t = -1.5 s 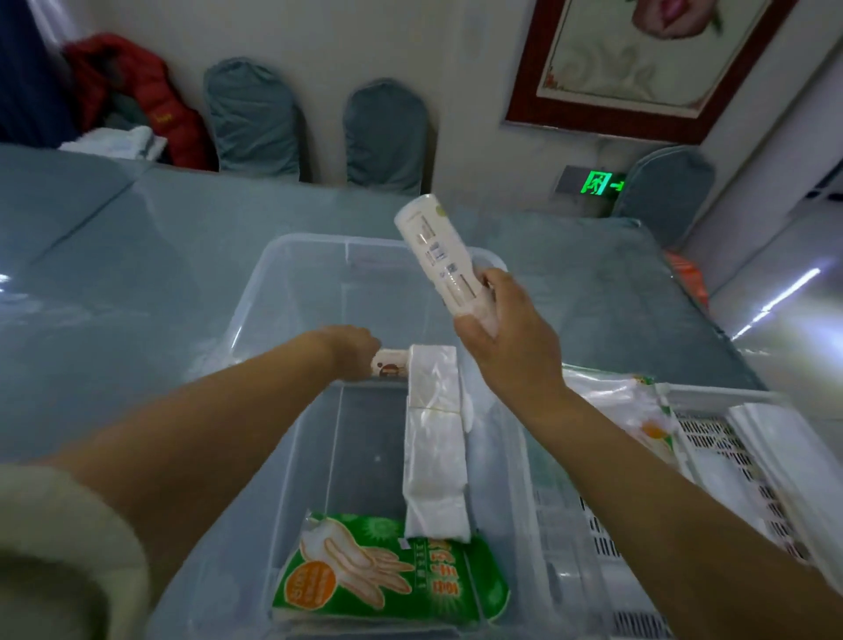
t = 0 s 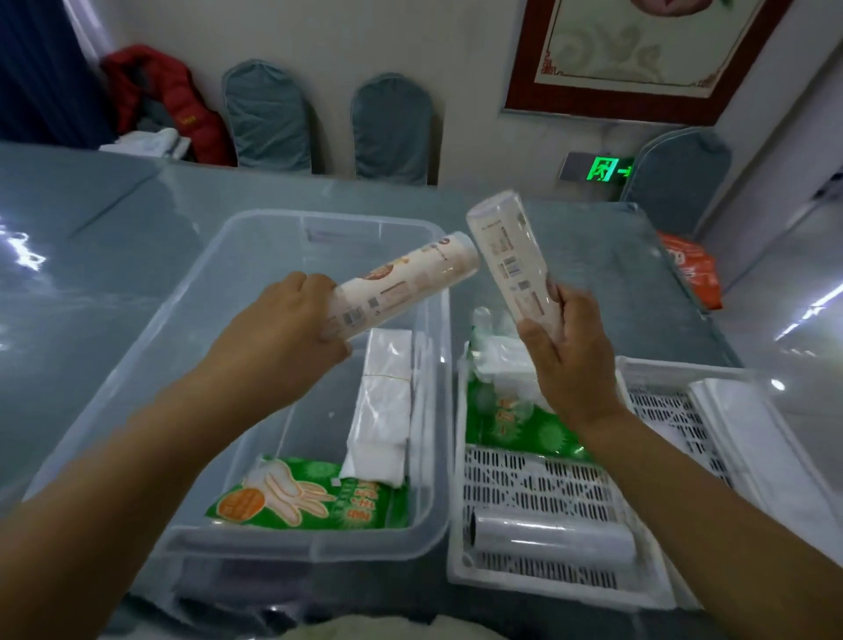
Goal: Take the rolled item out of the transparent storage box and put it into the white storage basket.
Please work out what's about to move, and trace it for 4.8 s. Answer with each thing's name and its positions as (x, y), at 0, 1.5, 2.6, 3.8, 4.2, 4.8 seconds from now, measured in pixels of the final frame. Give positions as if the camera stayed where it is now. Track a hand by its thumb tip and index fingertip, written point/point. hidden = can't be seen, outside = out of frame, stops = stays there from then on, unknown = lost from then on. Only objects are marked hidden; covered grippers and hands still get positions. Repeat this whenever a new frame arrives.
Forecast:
white printed roll of bags: (516, 268) (544, 471) (543, 480) stops
white printed roll of bags: (395, 286) (557, 512) (543, 509) stops
rubber-banded bundle of white plastic bags: (382, 405) (382, 405) (382, 405) (389, 422) (387, 409) (431, 269)
left hand: (348, 340)/(336, 293) (512, 469)/(523, 436) (368, 368)/(366, 374) (371, 421)/(372, 419) (384, 406)/(380, 405) (421, 257)/(425, 246)
right hand: (524, 316)/(546, 284) (596, 483)/(587, 452) (439, 297)/(424, 296) (421, 295)/(403, 302) (423, 296)/(405, 304) (445, 227)/(431, 253)

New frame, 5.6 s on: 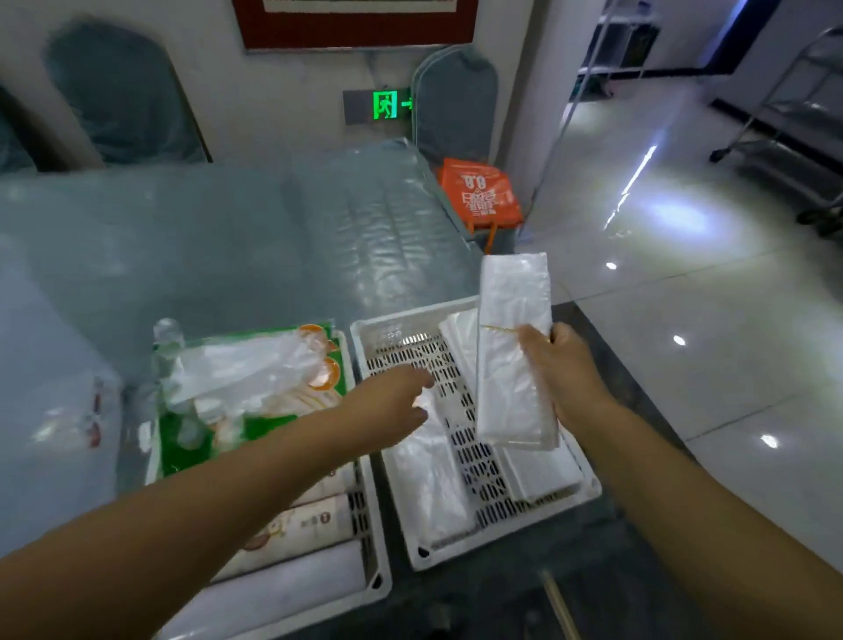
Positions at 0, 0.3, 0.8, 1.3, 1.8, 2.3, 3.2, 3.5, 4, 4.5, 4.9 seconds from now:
rubber-banded bundle of white plastic bags: (515, 351) (514, 382) (472, 414) (444, 442) (445, 452) (448, 452) (385, 483) stops
left hand: (422, 408)/(432, 377) (443, 457)/(466, 449) (406, 462)/(421, 459) (413, 468)/(423, 467) (425, 468)/(434, 465) (441, 456)/(472, 429) (356, 435)/(359, 403) (88, 474)/(94, 433) outside outside outside
right hand: (519, 323)/(520, 331) (512, 359)/(516, 370) (469, 394)/(484, 398) (459, 420)/(456, 423) (459, 430)/(448, 418) (485, 427)/(468, 408) (401, 387)/(387, 384) (261, 380)/(239, 380) (141, 573)/(158, 510) (210, 448)/(193, 407) (259, 393)/(236, 389)

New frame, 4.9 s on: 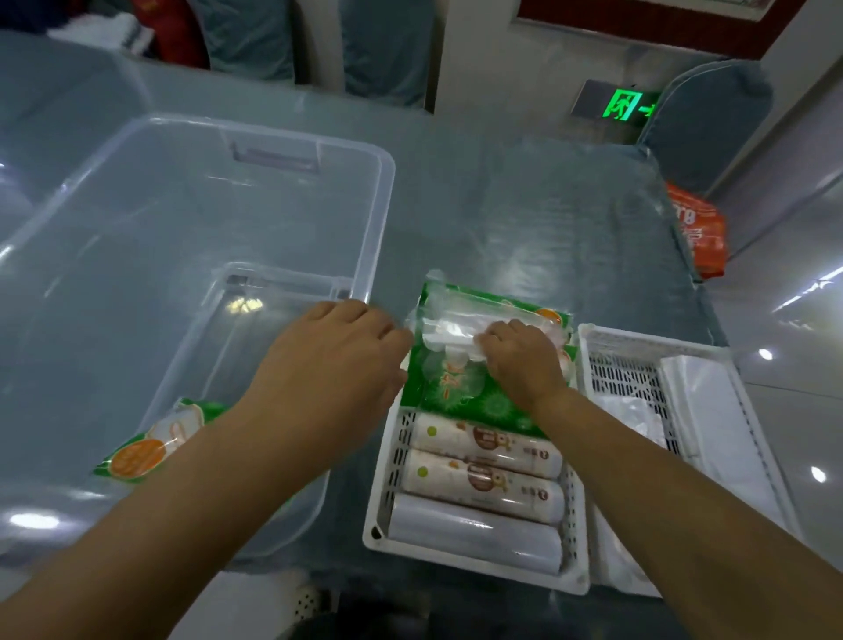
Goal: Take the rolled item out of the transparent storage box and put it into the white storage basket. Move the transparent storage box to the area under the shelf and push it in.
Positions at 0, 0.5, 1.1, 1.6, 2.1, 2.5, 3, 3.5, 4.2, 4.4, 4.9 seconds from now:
transparent storage box: (184, 330) (184, 330) (184, 330) (184, 330) (184, 330) (184, 330) (260, 330) (262, 288) outside outside outside
left hand: (392, 387)/(389, 360) (463, 391)/(480, 369) (477, 384)/(456, 318) (472, 391)/(454, 329) (493, 343)/(507, 307) (330, 292)/(355, 260) outside outside unknown
right hand: (507, 358)/(489, 346) (497, 348)/(501, 331) (501, 343)/(497, 313) (502, 350)/(497, 317) (554, 319)/(541, 305) (452, 301)/(435, 294) (326, 329)/(355, 303) (323, 405)/(363, 377) unknown

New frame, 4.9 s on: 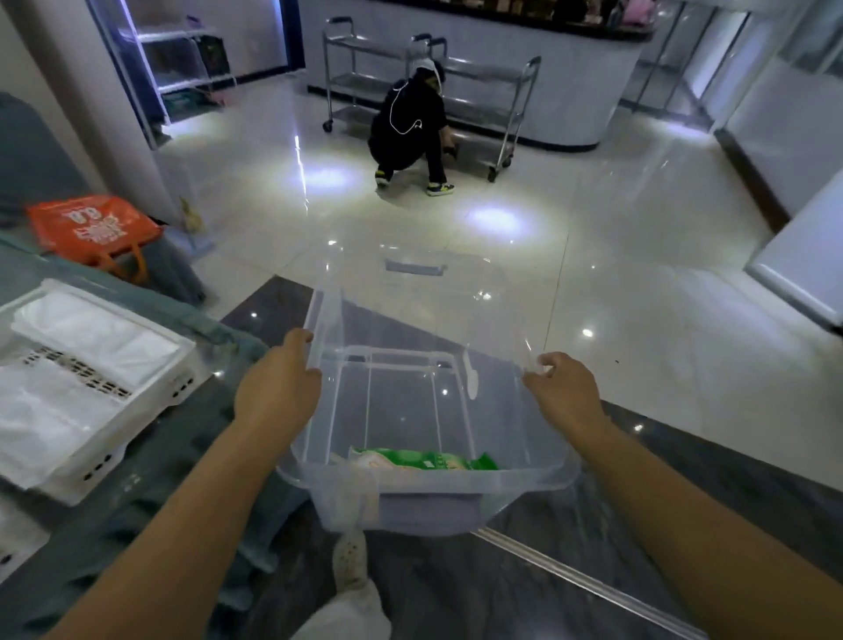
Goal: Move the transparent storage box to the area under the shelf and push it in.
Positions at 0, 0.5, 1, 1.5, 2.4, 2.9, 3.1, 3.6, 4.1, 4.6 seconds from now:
transparent storage box: (421, 396) (409, 310) (396, 238) (364, 185) (317, 121) (284, 103) (273, 90) (258, 77) (235, 61) (222, 47)
left hand: (311, 363)/(304, 329) (331, 257)/(331, 247) (344, 190)/(341, 185) (322, 145)/(315, 138) (285, 87)/(278, 82) (253, 71)/(246, 68) (241, 59)/(234, 55) (228, 47)/(221, 45) (208, 31)/(202, 29) (194, 20)/(189, 19)
right hand: (528, 368)/(536, 359) (468, 269)/(475, 269) (441, 197)/(449, 197) (399, 141)/(403, 141) (342, 86)/(345, 87) (304, 68)/(306, 70) (291, 57)/(294, 58) (273, 48)/(275, 49) (248, 32)/(251, 33) (233, 20)/(236, 22)

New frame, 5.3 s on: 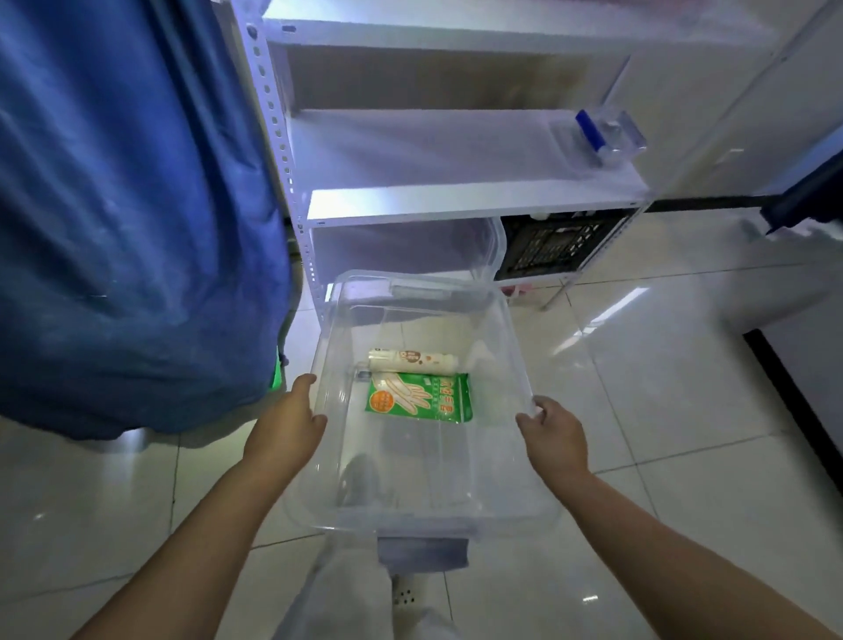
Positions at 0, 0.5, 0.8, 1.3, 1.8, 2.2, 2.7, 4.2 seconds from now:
transparent storage box: (419, 412) (396, 302) (391, 284) (388, 266) (386, 266) (391, 264) (386, 258) (388, 257)
transparent box lid: (482, 248) (482, 248) (482, 248) (482, 248) (485, 246) (480, 248) (457, 256) (392, 261)
left hand: (320, 411)/(311, 373) (327, 308)/(319, 285) (335, 301)/(326, 283) (338, 296)/(329, 282) (340, 292)/(330, 286) (346, 291)/(336, 285) (342, 289)/(331, 280) (340, 272)/(344, 272)
right hand: (522, 414)/(531, 400) (463, 297)/(471, 288) (450, 284)/(456, 275) (438, 251)/(445, 243) (478, 242)/(480, 239) (486, 231)/(483, 237) (429, 263)/(436, 259) (448, 261)/(440, 272)

